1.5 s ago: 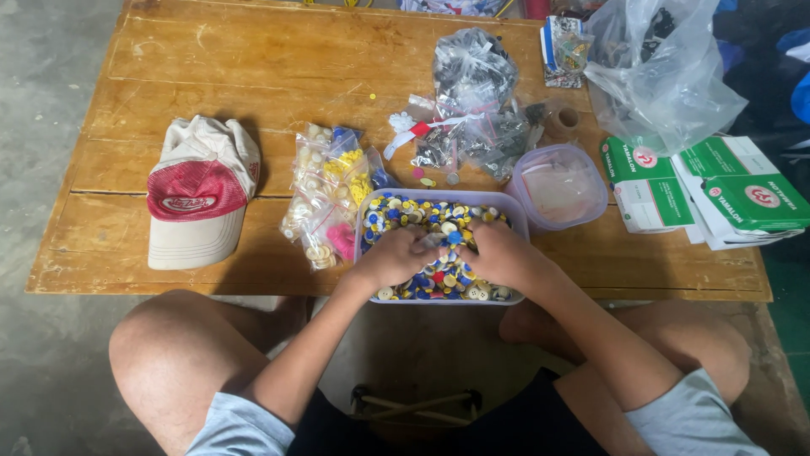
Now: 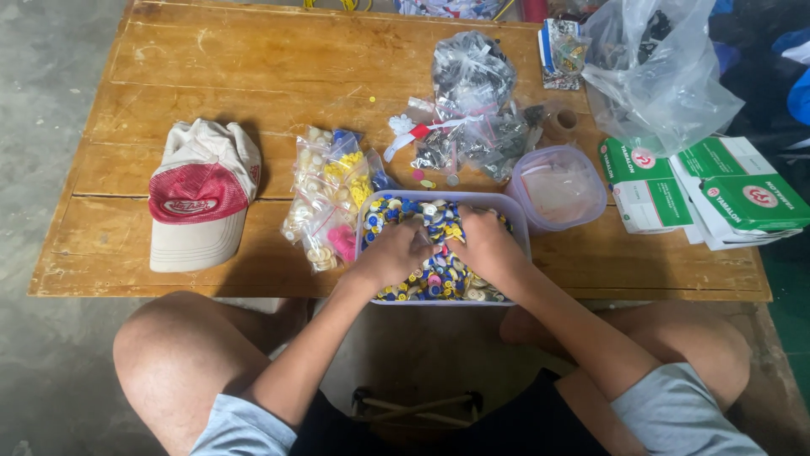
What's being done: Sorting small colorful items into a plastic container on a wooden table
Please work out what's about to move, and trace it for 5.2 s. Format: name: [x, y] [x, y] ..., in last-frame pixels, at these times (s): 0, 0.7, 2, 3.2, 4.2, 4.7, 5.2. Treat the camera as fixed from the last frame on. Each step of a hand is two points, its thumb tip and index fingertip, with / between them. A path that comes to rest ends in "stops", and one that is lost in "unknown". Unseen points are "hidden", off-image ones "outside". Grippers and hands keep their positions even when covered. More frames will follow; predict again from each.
small clear zip bag: [421, 239] [418, 225] [427, 218] [424, 223] [420, 220] [417, 222] [414, 213]
left hand: [436, 248]/[429, 246] [436, 230]/[424, 212] [448, 236]/[437, 203] [437, 211]/[437, 209] [445, 219]/[444, 219] [436, 216]/[435, 221] [444, 199]/[441, 206]
right hand: [453, 241]/[462, 219] [473, 232]/[466, 219] [456, 202]/[445, 196] [441, 233]/[443, 220] [442, 231]/[447, 224] [437, 228]/[447, 217] [446, 205]/[443, 199]

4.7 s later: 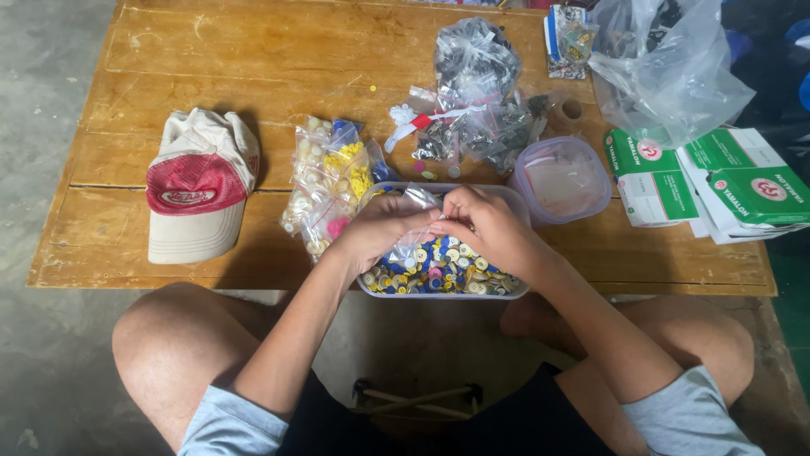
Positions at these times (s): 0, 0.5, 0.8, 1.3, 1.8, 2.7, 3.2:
small clear zip bag: [416, 217] [414, 208] [416, 200] [415, 202] [413, 203] [409, 209] [407, 210]
left hand: [436, 211]/[435, 215] [444, 193]/[441, 200] [438, 207]/[443, 200] [437, 206]/[440, 200] [441, 201]/[440, 199] [440, 193]/[432, 197] [439, 200]/[428, 206]
right hand: [437, 223]/[447, 211] [446, 199]/[443, 193] [442, 205]/[438, 189] [447, 205]/[439, 197] [442, 206]/[438, 195] [442, 205]/[437, 198] [438, 218]/[433, 206]

